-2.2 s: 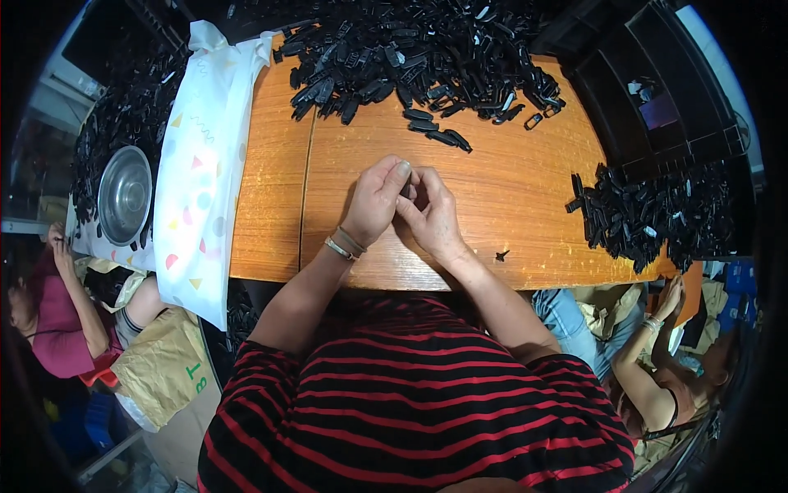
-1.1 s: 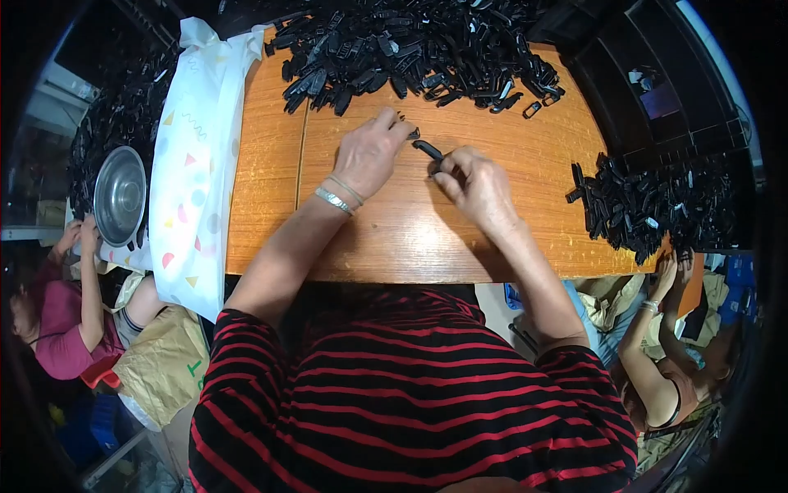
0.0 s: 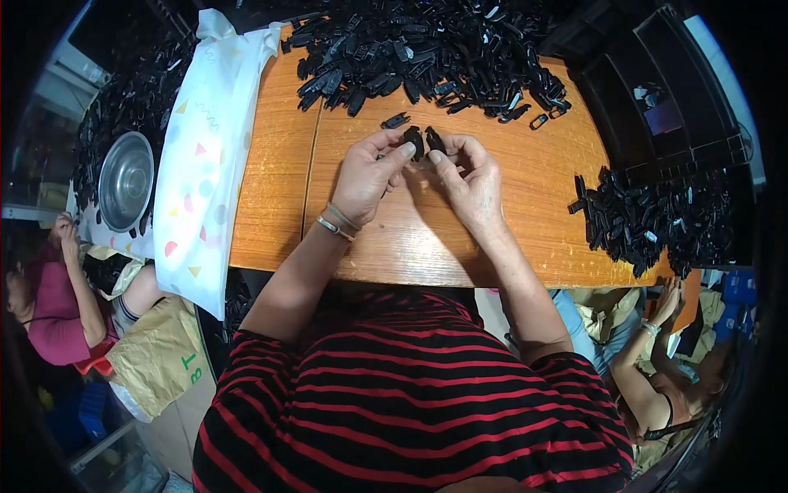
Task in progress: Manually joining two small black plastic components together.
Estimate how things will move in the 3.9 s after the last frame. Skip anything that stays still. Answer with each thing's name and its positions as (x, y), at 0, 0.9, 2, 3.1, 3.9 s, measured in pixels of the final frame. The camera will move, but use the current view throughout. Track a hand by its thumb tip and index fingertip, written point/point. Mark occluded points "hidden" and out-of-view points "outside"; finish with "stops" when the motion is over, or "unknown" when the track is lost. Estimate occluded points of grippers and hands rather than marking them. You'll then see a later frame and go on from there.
black plastic clip cover: (395, 121) (395, 121) (403, 139) (401, 155) (333, 227)
black plastic clip cover: (414, 143) (413, 188) hidden hidden hidden
black plastic clip frame: (435, 143) (418, 190) hidden hidden hidden
black plastic clip frame: (439, 155) (439, 155) (434, 137) (416, 165) (324, 236)
left hand: (411, 148)/(413, 136) (410, 169)/(414, 182) (403, 145)/(402, 130) (401, 166)/(406, 151) (320, 196)/(338, 214)
right hand: (433, 154)/(435, 144) (394, 198)/(412, 174) (431, 148)/(439, 135) (411, 171)/(415, 154) (383, 156)/(387, 131)

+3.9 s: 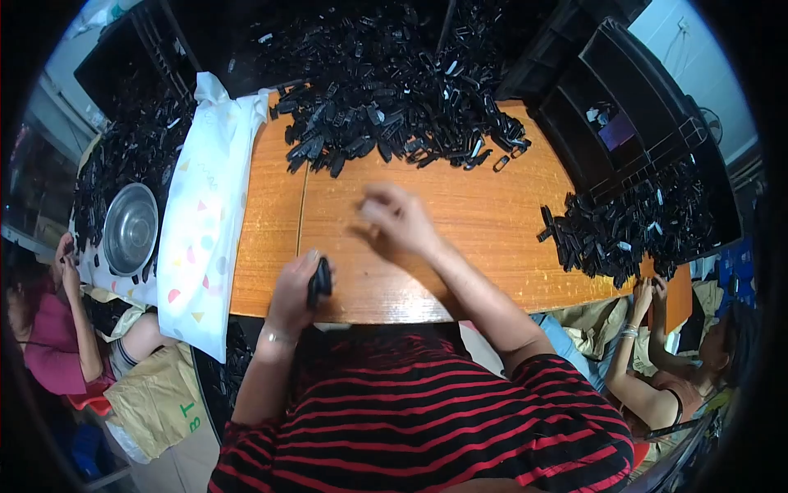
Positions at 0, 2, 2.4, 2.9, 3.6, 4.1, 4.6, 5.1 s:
black plastic clip cover: hidden (308, 213) (308, 213) (308, 213) (308, 213) (308, 213) (308, 215) (333, 232)
black plastic clip frame: hidden hidden hidden hidden (416, 217) (419, 234) (416, 245) (403, 246)
left hand: (309, 250)/(326, 266) (258, 374)/(262, 382) (259, 375)/(264, 383) (263, 372)/(265, 372) (257, 369)/(253, 364) (307, 297)/(304, 291) (321, 221)/(312, 210) (335, 236)/(330, 220)
right hand: (363, 212)/(365, 189) (440, 128)/(451, 114) (416, 166)/(420, 151) (442, 185)/(443, 163) (428, 215)/(429, 203) (430, 237)/(432, 229) (426, 250)/(426, 238) (410, 248)/(412, 239)

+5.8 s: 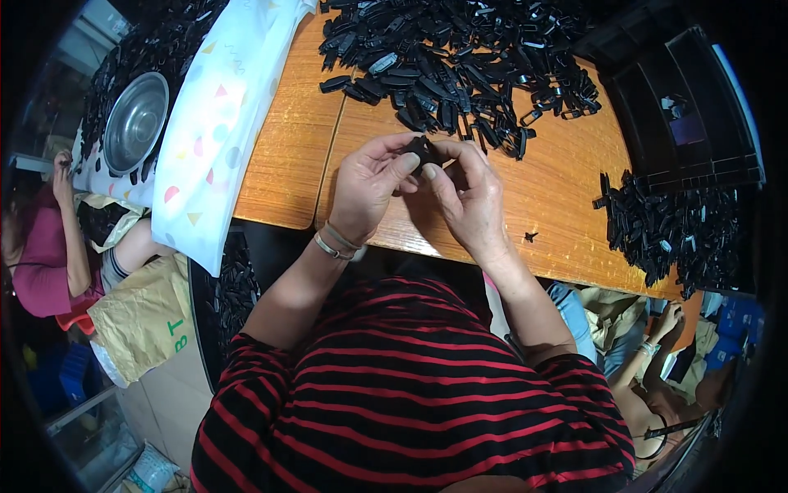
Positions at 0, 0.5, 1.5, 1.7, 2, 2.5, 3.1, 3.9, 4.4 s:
black plastic clip frame: (432, 154) (424, 176) hidden hidden hidden hidden hidden hidden hidden
black plastic clip cover: hidden hidden (420, 117) (410, 117) (440, 146) (434, 145) (424, 148) (259, 261) hidden
black plastic clip frame: hidden hidden (474, 131) (478, 143) (462, 150) (456, 148) (439, 160) hidden hidden
black plastic clip frame: hidden (464, 129) (464, 129) (464, 129) (464, 129) (464, 129) (464, 129) (464, 129) (462, 161)
left hand: (411, 158)/(416, 138) (413, 168)/(419, 154) (409, 116)/(418, 102) (419, 124)/(419, 109) (436, 148)/(439, 135) (429, 151)/(432, 135) (424, 161)/(427, 145) (273, 254)/(271, 251) (408, 122)/(381, 125)
right hand: (431, 167)/(437, 148) (416, 184)/(429, 159) (479, 148)/(487, 141) (482, 152)/(490, 148) (464, 162)/(466, 144) (453, 159)/(457, 139) (436, 170)/(442, 151) (402, 199)/(406, 169) (450, 167)/(452, 148)

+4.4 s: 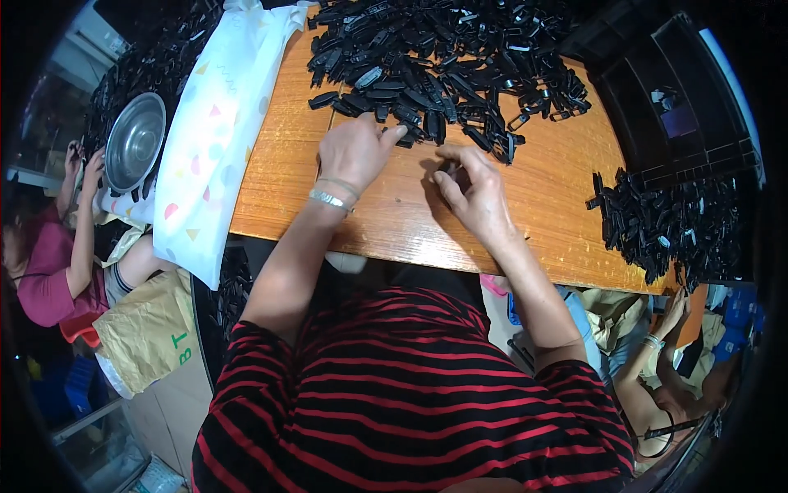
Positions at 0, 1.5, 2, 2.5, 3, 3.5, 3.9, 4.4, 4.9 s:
black plastic clip frame: (451, 169) (426, 178) (426, 186) hidden hidden hidden hidden hidden hidden
black plastic clip cover: (401, 139) (414, 166) (421, 184) (418, 174) (415, 165) (411, 156) (403, 156) (399, 158) (392, 168)
black plastic clip cover: hidden (429, 134) (429, 134) (432, 143) (433, 154) (434, 151) (431, 146) (431, 151) (428, 160)
black plastic clip frame: hidden hidden hidden (462, 154) (484, 179) (456, 151) (446, 155) (444, 158) (439, 168)
left hand: (398, 133)/(372, 137) (416, 176)/(420, 163) (425, 159)/(428, 176) (420, 143)/(430, 130) (422, 158)/(423, 143) (441, 160)/(438, 142) (430, 156)/(430, 141) (426, 160)/(425, 145) (420, 169)/(423, 150)
right hand: (440, 175)/(441, 156) (417, 187)/(424, 167) (409, 196)/(422, 175) (471, 156)/(471, 147) (483, 185)/(486, 170) (465, 150)/(466, 140) (444, 163)/(447, 144) (441, 169)/(446, 146) (434, 177)/(439, 160)

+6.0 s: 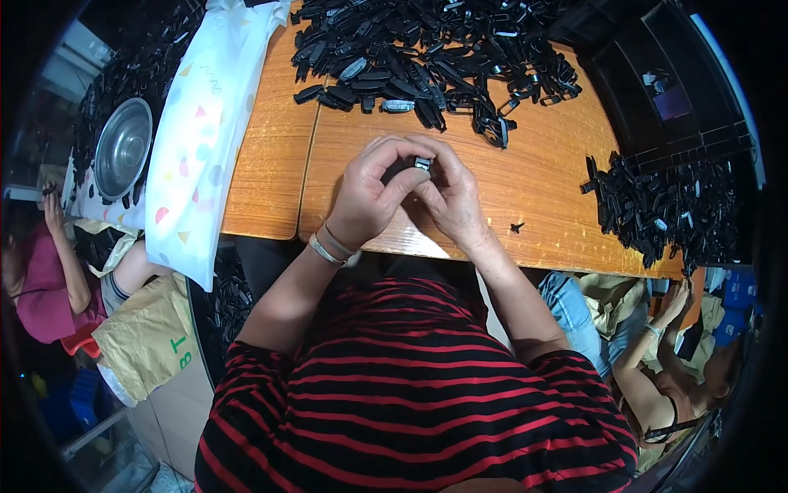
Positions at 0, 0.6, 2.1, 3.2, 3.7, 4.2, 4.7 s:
black plastic clip cover: hidden hidden (406, 127) (399, 137) (389, 158) hidden hidden
black plastic clip frame: hidden hidden (424, 124) (416, 144) (400, 171) hidden hidden
left hand: (419, 170)/(426, 155) (336, 228)/(340, 222) (410, 136)/(413, 125) (395, 145)/(401, 122) (389, 160)/(403, 150) (410, 157)/(422, 173) (411, 112)/(429, 106)
right hand: (406, 178)/(410, 144) (363, 231)/(356, 192) (427, 134)/(430, 119) (414, 154)/(417, 138) (397, 178)/(410, 151) (400, 192)/(409, 167) (485, 141)/(494, 129)

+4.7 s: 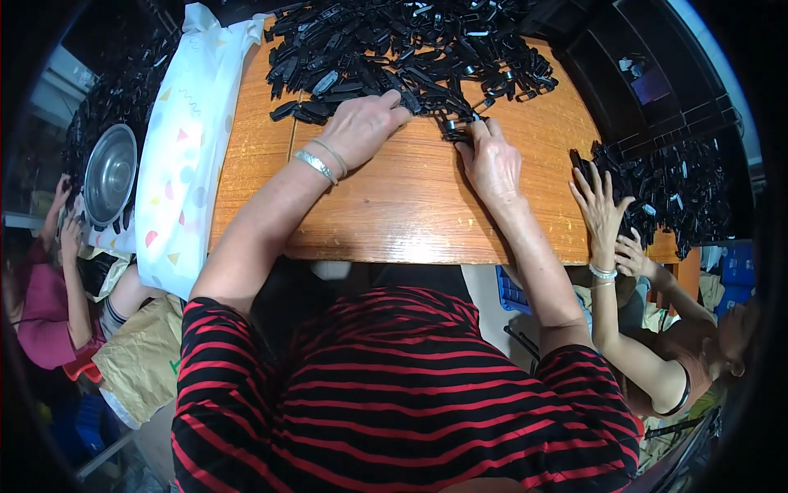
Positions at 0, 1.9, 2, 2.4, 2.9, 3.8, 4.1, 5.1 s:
black plastic clip frame: (457, 136) (365, 193) (353, 195) hidden hidden hidden hidden hidden
black plastic clip cover: hidden hidden hidden hidden (339, 136) (355, 141) (348, 146) (358, 174)
black plastic clip frame: hidden hidden hidden (460, 125) (403, 163) (408, 178) (412, 187) (371, 182)
left hand: (387, 121)/(405, 113) (365, 153)/(380, 174) (356, 150)/(371, 173) (309, 126)/(309, 107) (325, 133)/(321, 124) (350, 149)/(349, 134) (354, 149)/(353, 136) (359, 177)/(362, 158)
right hand: (463, 143)/(471, 130) (383, 194)/(392, 170) (394, 187)/(399, 168) (463, 136)/(475, 133) (395, 181)/(421, 180) (419, 179)/(414, 166) (418, 191)/(415, 173) (362, 189)/(371, 160)

